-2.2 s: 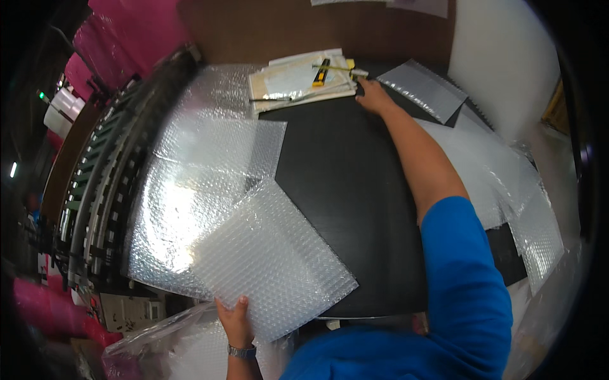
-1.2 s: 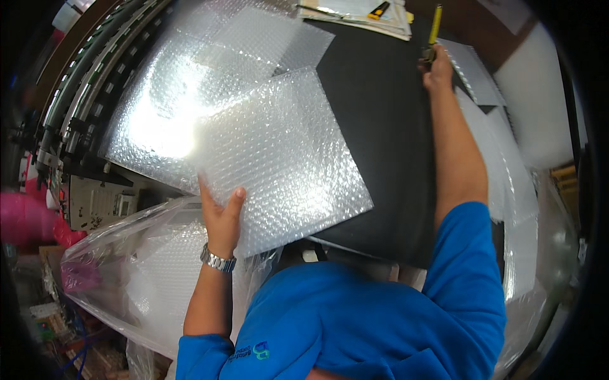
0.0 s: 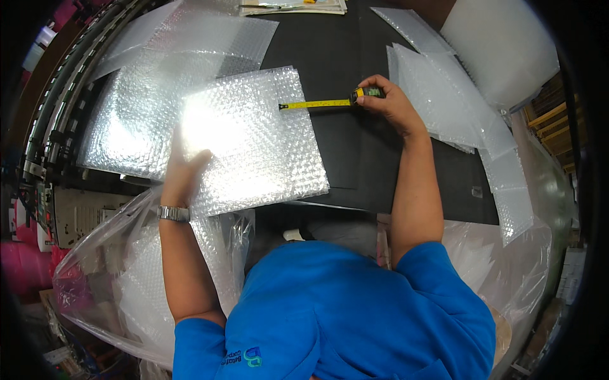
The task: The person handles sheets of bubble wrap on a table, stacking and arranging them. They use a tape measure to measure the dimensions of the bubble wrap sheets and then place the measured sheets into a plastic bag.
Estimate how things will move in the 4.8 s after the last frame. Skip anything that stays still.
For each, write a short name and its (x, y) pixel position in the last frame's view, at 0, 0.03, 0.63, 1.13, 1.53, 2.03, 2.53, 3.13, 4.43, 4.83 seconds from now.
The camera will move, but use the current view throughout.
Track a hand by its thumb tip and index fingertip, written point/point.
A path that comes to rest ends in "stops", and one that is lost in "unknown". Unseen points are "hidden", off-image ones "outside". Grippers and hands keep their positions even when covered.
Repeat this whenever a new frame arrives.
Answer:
yellow and black tape measure: (367, 94) (366, 95) (365, 97) (366, 102) (366, 105) (365, 108) (380, 72) (380, 83) (362, 97) (360, 98)
left hand: (208, 152)/(185, 124) (208, 153)/(185, 124) (207, 155)/(184, 125) (208, 153)/(185, 125) (208, 153)/(184, 124) (205, 159)/(177, 130) (202, 152)/(186, 140) (149, 285)/(142, 277) (201, 165)/(179, 140) (201, 165)/(175, 138)
right hand: (359, 100)/(360, 91) (358, 101)/(359, 91) (356, 106)/(358, 93) (357, 114)/(360, 96) (358, 121)/(361, 100) (358, 125)/(361, 102) (382, 74)/(384, 69) (390, 71)/(388, 73) (353, 104)/(355, 91) (351, 106)/(352, 93)

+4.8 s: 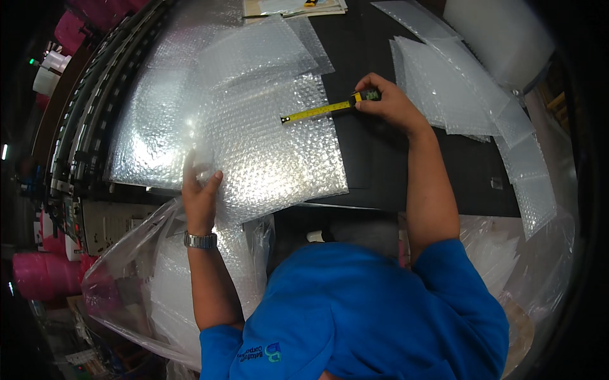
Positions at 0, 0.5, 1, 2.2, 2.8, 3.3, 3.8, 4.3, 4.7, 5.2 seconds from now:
yellow and black tape measure: (366, 97) (365, 98) (376, 82) (367, 111) (360, 111) (375, 72) (371, 31) stops
square clear bubble wrap sheet: (279, 147) (279, 147) (279, 147) (290, 155) (240, 177) (185, 285) (189, 280) (175, 289) stops
square clear bubble wrap sheet: (265, 152) (268, 154) (211, 215) (185, 296) (185, 296) hidden hidden hidden hidden hidden
stack of clear bubble wrap sheets: hidden hidden hidden (244, 68) (244, 68) (244, 68) (257, 74) (244, 69) (261, 67) (282, 67)
left hand: (220, 174)/(194, 151) (218, 175)/(198, 153) (171, 244)/(150, 217) (244, 182)/(218, 162) (217, 243)/(205, 213) (176, 319)/(160, 324) (189, 262)/(170, 262) (178, 219)/(157, 215) (189, 89)/(169, 79) (272, 110)/(255, 88)
right hand: (358, 106)/(359, 93) (357, 108)/(359, 93) (369, 87)/(371, 75) (360, 115)/(360, 103) (364, 100)/(356, 95) (375, 64)/(381, 54) (289, 56)/(314, 31) (273, 61)/(281, 58) (301, 48)/(302, 58) (310, 61)/(313, 56)

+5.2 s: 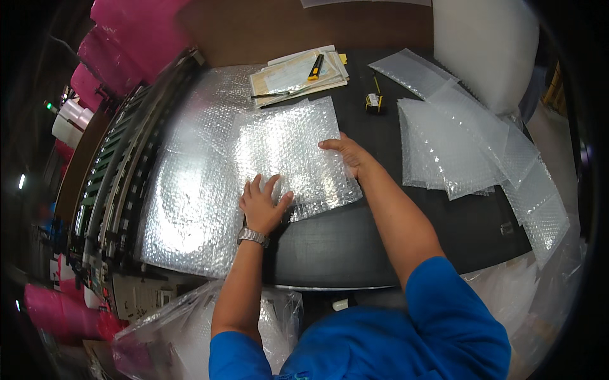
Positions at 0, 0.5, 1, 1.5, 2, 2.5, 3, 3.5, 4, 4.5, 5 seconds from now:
stack of clear bubble wrap sheets: (295, 160) (293, 178) (309, 159) (311, 216) (281, 203) (310, 245) (284, 257) (265, 191) (320, 180) (310, 179) (285, 225)
left hand: (290, 197)/(272, 176) (240, 185)/(228, 178) (262, 196)/(254, 181) (248, 236)/(251, 230) (262, 247)/(221, 217) (273, 266)/(249, 245) (262, 284)/(169, 272) (219, 255)/(214, 240) (280, 233)/(265, 219) (276, 221)/(273, 212) (260, 244)/(251, 235)
right hand: (321, 145)/(322, 135) (333, 161)/(335, 147) (368, 149)/(359, 135) (370, 170)/(361, 149) (371, 192)/(382, 116) (369, 232)/(372, 177) (368, 216)/(367, 163) (355, 227)/(393, 128) (344, 209)/(352, 174) (336, 207)/(352, 176) (349, 204)/(350, 183)

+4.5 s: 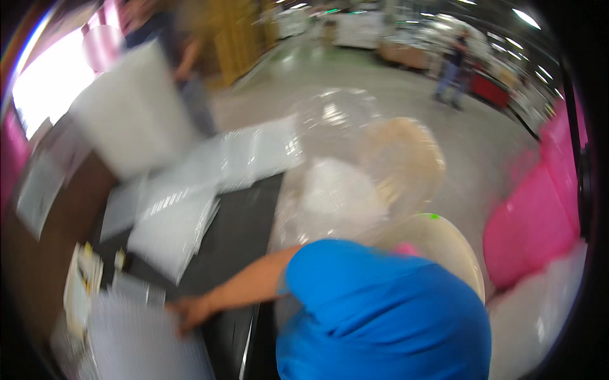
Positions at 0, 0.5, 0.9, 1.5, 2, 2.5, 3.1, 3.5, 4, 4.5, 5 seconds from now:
stack of clear bubble wrap sheets: (147, 344) (177, 373) (177, 375) outside (158, 360) (119, 238) (127, 260) (127, 265) (128, 285) (181, 378) (183, 368)
right hand: (182, 336)/(167, 311) (177, 327)/(166, 316) (174, 337)/(156, 330) (220, 375)/(166, 360) (166, 324)/(157, 319) (154, 244)/(141, 252) (152, 252)/(141, 255) (150, 253)/(143, 259) (150, 265)/(145, 268) (180, 337)/(156, 316) (126, 262)/(119, 239)

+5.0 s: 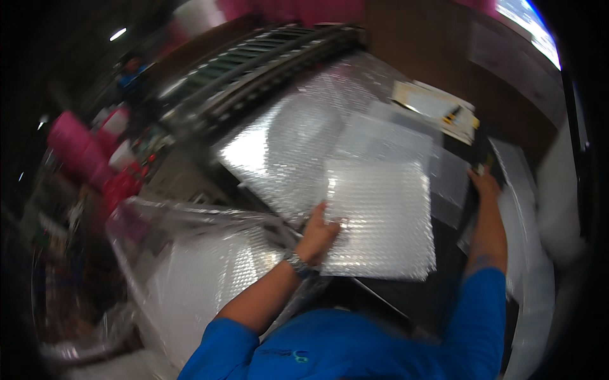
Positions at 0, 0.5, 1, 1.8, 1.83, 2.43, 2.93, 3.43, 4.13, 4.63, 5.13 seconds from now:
yellow and black tape measure: (481, 170) (497, 164) (479, 214) (471, 214) (471, 214) (485, 188) (475, 204) stops
stack of clear bubble wrap sheets: (378, 218) (372, 217) (379, 217) (377, 219) (377, 218) (376, 218) (373, 222) (382, 196) (370, 204) (456, 185) (399, 210)
single clear bubble wrap sheet: hidden hidden hidden hidden hidden hidden hidden hidden hidden (308, 171) (319, 230)
left hand: (338, 222)/(330, 202) (332, 220)/(328, 194) (330, 219)/(329, 193) (330, 222)/(330, 195) (330, 222)/(330, 195) (330, 219)/(328, 190) (338, 211)/(321, 194) (343, 244)/(339, 216) (323, 252)/(314, 225) (267, 212)/(266, 204) (287, 226)/(294, 222)
right hand: (469, 172)/(487, 164) (510, 167)/(497, 145) (491, 213)/(474, 200) (484, 211)/(468, 200) (484, 211)/(468, 200) (478, 184)/(485, 178) (406, 226)/(433, 202) (420, 256)/(434, 227) (407, 251)/(411, 234) (470, 243)/(465, 229) (434, 247)/(432, 235)

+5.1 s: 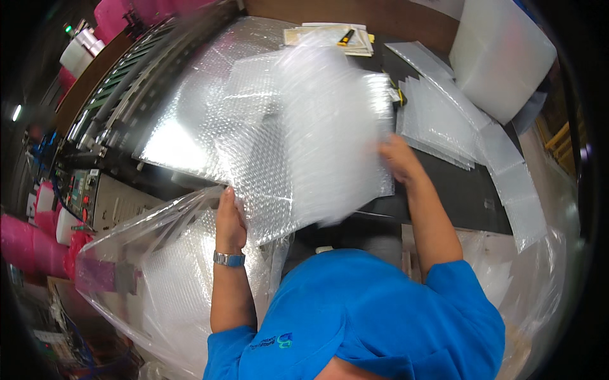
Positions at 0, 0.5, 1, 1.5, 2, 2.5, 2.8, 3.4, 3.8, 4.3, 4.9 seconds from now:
stack of clear bubble wrap sheets: (328, 133) (278, 149) (553, 275) (486, 274) stops
stack of mixed-size bubble wrap sheets: (259, 84) (259, 84) (259, 84) (259, 84) (259, 84) (296, 89) (298, 91) (293, 70) (314, 97) (314, 112) (286, 110)
left hand: (230, 190)/(236, 185) (252, 215)/(243, 183) (289, 173)/(285, 157) (291, 179)/(288, 161) (287, 169)/(282, 154) (283, 171)/(274, 152) (254, 97)/(227, 86) (254, 115)/(236, 98) (269, 151)/(258, 129) (277, 149)/(245, 129) (270, 161)/(250, 141)
right hand: (376, 145)/(368, 137) (369, 178)/(365, 139) (547, 305)/(548, 296) (538, 276)/(549, 276) (374, 95)/(378, 88) (355, 62)/(376, 63) (344, 57)/(368, 59) (369, 83)/(391, 39) (382, 132)/(382, 91) (369, 135)/(376, 103) (374, 106)/(404, 37)

